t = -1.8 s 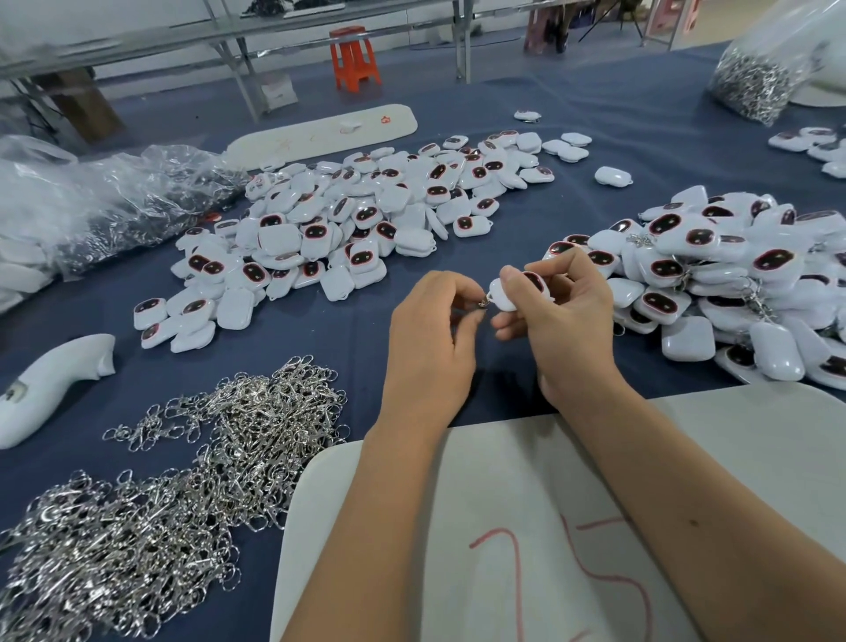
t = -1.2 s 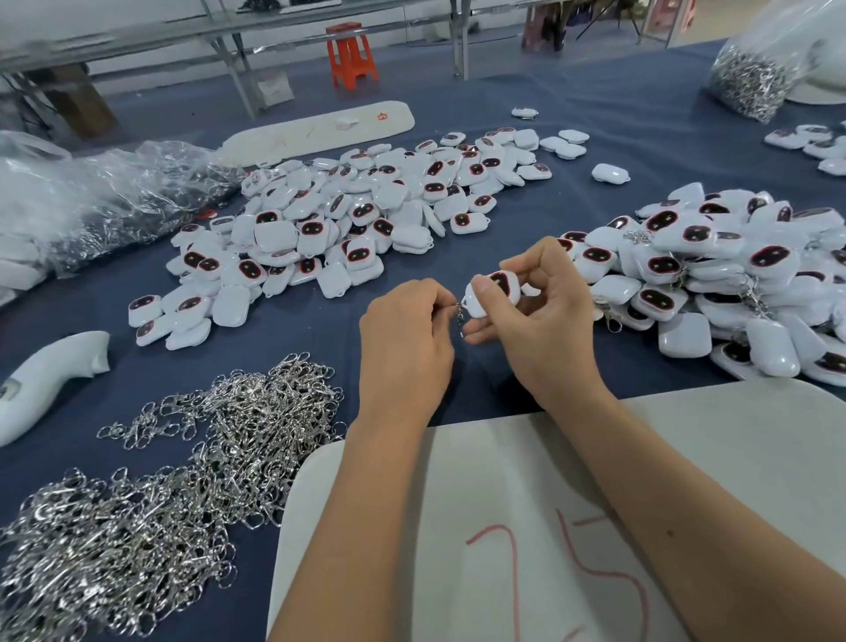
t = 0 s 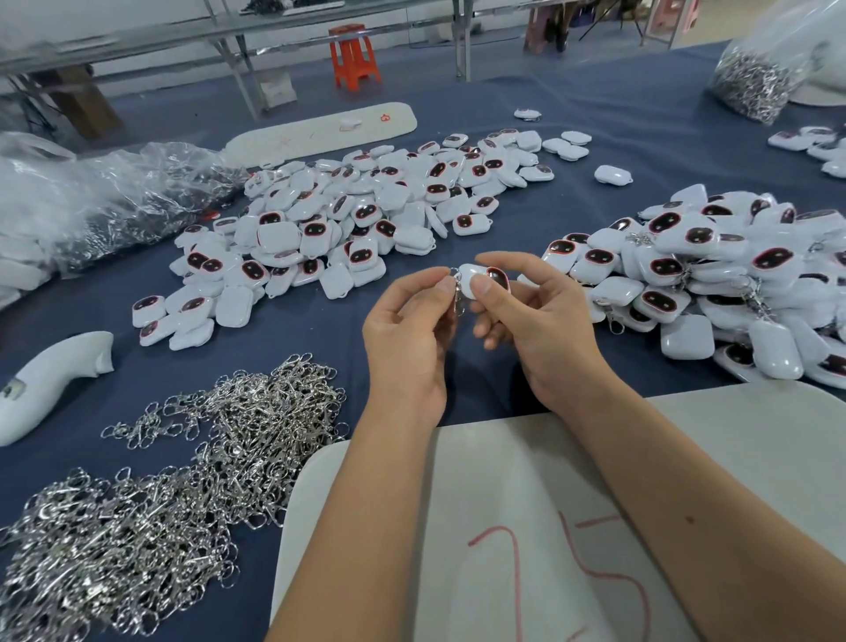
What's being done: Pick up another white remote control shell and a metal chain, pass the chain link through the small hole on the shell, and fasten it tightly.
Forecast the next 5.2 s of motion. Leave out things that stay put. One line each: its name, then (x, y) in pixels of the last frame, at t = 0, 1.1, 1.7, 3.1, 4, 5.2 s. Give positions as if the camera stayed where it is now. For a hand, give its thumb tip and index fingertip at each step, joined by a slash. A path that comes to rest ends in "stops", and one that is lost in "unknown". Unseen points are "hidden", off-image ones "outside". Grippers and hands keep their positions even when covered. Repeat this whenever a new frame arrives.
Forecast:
metal chain with clasp: (456, 294) hidden (452, 291) (439, 287) (447, 297) hidden
left hand: (451, 291)/(452, 280) (433, 315)/(451, 309) (443, 297)/(452, 290) (422, 299)/(433, 288) (433, 299)/(443, 299) (387, 298)/(393, 287)
right hand: (474, 282)/(479, 266) (465, 299)/(474, 282) (474, 290)/(478, 267) (472, 296)/(474, 266) (476, 292)/(474, 264) (501, 291)/(503, 256)

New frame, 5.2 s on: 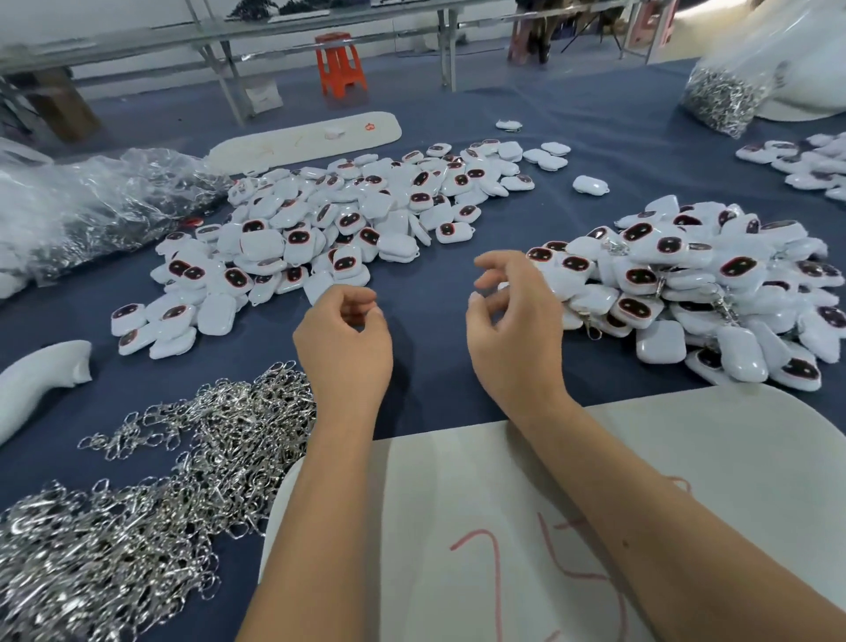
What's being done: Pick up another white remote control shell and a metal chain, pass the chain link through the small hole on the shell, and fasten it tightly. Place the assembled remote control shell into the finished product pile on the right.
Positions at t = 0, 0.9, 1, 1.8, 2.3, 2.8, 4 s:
white remote control shell: (319, 285) (271, 332) (269, 336) (475, 335) (485, 333) (493, 322) (498, 318)
metal chain with clasp: hidden hidden hidden (426, 299) (427, 300) (437, 308) (448, 311)
left hand: (369, 307)/(375, 295) (282, 370)/(290, 362) (270, 371)/(282, 366) (413, 299)/(404, 297) (420, 304)/(410, 309) (427, 308)/(423, 313) (439, 311)/(444, 313)
right hand: (480, 299)/(482, 265) (297, 335)/(275, 319) (284, 339)/(277, 321) (451, 282)/(436, 311) (450, 311)/(443, 299) (445, 313)/(438, 299) (457, 301)/(447, 306)

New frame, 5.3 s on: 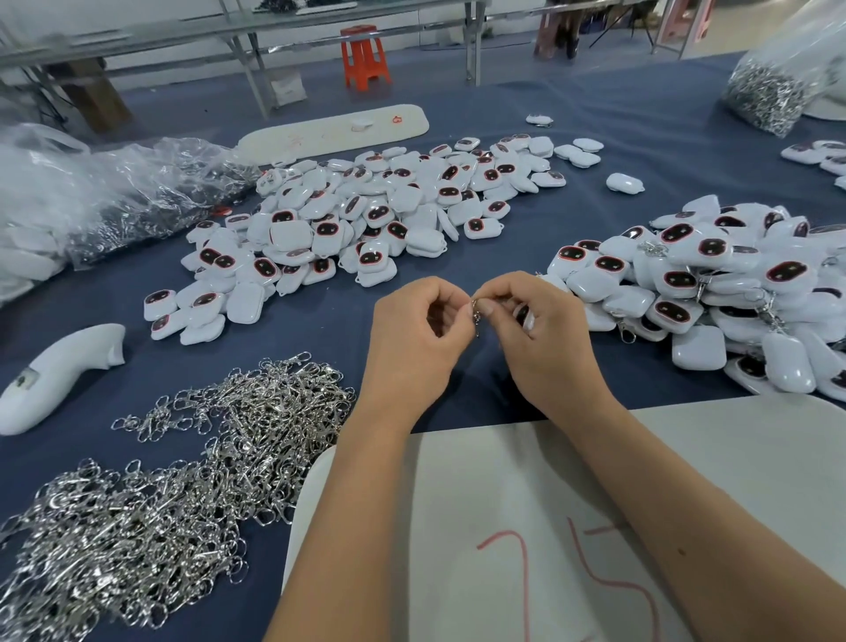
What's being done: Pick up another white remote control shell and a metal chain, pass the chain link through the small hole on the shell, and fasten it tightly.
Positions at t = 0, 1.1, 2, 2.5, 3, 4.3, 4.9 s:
white remote control shell: (527, 319) (535, 319) (543, 313) (536, 293) (523, 298) stops
metal chain with clasp: (475, 312) (481, 298) (486, 299) (475, 315) (495, 327) (499, 316) (496, 328)
left hand: (464, 311)/(471, 315) (472, 307)/(476, 311) (474, 289)/(484, 296) (457, 306)/(471, 315) (483, 325)/(490, 334) (483, 312)/(492, 315) (491, 308)/(495, 313)
right hand: (487, 304)/(478, 307) (498, 299)/(484, 299) (498, 292)/(486, 297) (511, 287)/(536, 264) (509, 281)/(514, 273) (512, 280)/(522, 281) (512, 281)/(512, 284)

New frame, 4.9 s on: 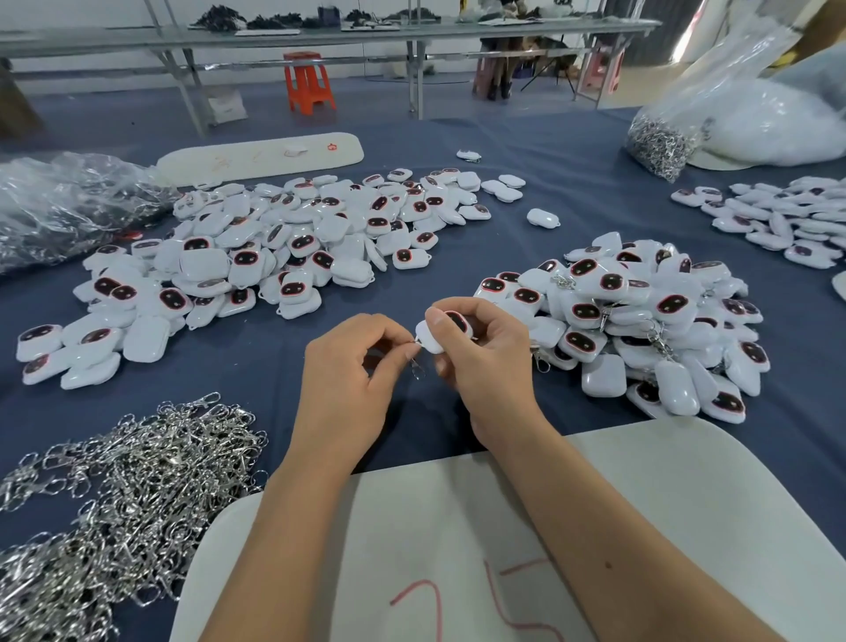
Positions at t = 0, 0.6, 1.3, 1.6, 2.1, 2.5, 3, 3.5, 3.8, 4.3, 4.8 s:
white remote control shell: (443, 330) (428, 325) (416, 324) (422, 330) (433, 310) (420, 316) (427, 322) (429, 311) (421, 315) (420, 323) (421, 325)
metal chain with clasp: (415, 363) (401, 347) (393, 322) (374, 349) (400, 315) (389, 319) (394, 322) (400, 325) (386, 319) (362, 332) (370, 342)
left hand: (411, 342)/(413, 348) (398, 345)/(396, 352) (386, 325)/(392, 321) (385, 347)/(391, 346) (394, 329)/(394, 316) (389, 327)/(389, 315) (386, 343)/(400, 333) (396, 334)/(408, 324) (384, 329)/(383, 318) (380, 329)/(382, 322) (381, 349)/(393, 344)
right hand: (432, 314)/(432, 317) (417, 319)/(422, 309) (421, 311)/(418, 314) (416, 316)/(420, 321) (427, 314)/(432, 302) (414, 331)/(418, 301) (412, 334)/(423, 315) (422, 321)/(423, 300) (416, 326)/(419, 302) (414, 324)/(417, 317) (413, 324)/(419, 317)

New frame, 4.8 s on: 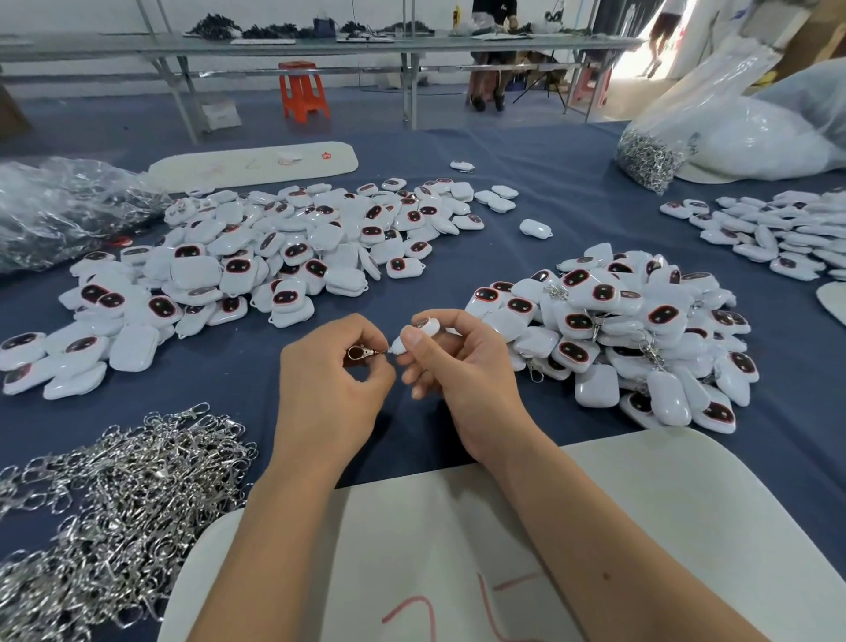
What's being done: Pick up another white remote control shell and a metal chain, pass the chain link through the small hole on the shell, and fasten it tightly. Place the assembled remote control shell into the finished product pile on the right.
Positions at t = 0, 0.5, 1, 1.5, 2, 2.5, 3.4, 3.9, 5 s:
white remote control shell: (415, 335) (429, 321) (480, 317) (532, 312) stops
metal chain with clasp: (364, 352) (388, 332) hidden hidden hidden hidden hidden hidden hidden
white remote control shell: (287, 295) (287, 295) (287, 295) (287, 295) hidden hidden hidden (438, 361) (437, 360)
left hand: (374, 358)/(387, 354) (377, 340)/(382, 329) (361, 346)/(364, 330) (242, 362)/(245, 358) (209, 406)/(207, 385) (220, 338)/(215, 345) (362, 345)/(359, 355) (383, 358)/(392, 355) (378, 355)/(388, 357)
right hand: (406, 334)/(413, 327) (426, 322)/(430, 305) (474, 322)/(499, 284) (306, 369)/(294, 331) (268, 352)/(242, 323) (295, 323)/(295, 346) (396, 342)/(400, 348) (404, 351)/(390, 345) (402, 347)/(390, 346)

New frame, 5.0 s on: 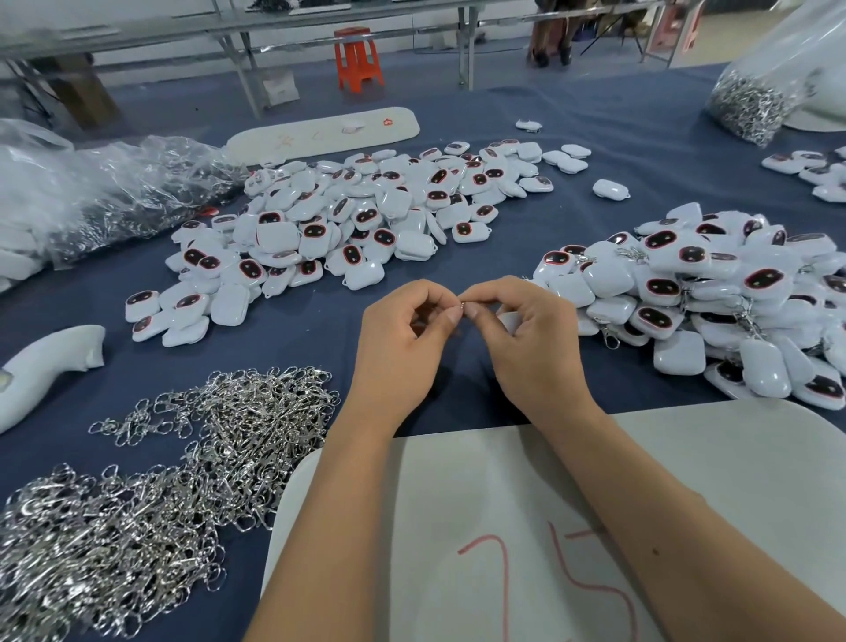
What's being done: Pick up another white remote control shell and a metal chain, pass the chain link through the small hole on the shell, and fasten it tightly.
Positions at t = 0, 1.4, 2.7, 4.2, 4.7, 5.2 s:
white remote control shell: (509, 320) (505, 328) (504, 326) (501, 300) (505, 296) (500, 305)
metal chain with clasp: (461, 306) (458, 310) (467, 314) (474, 329) (476, 303) (475, 344)
left hand: (450, 314)/(460, 316) (447, 314)/(457, 320) (451, 306)/(460, 313) (456, 309)/(465, 319) (469, 307)/(479, 296) (462, 314)/(468, 324)
right hand: (474, 308)/(462, 306) (476, 303)/(462, 309) (507, 297)/(496, 276) (498, 295)/(510, 290) (504, 283)/(509, 284) (494, 294)/(506, 291)

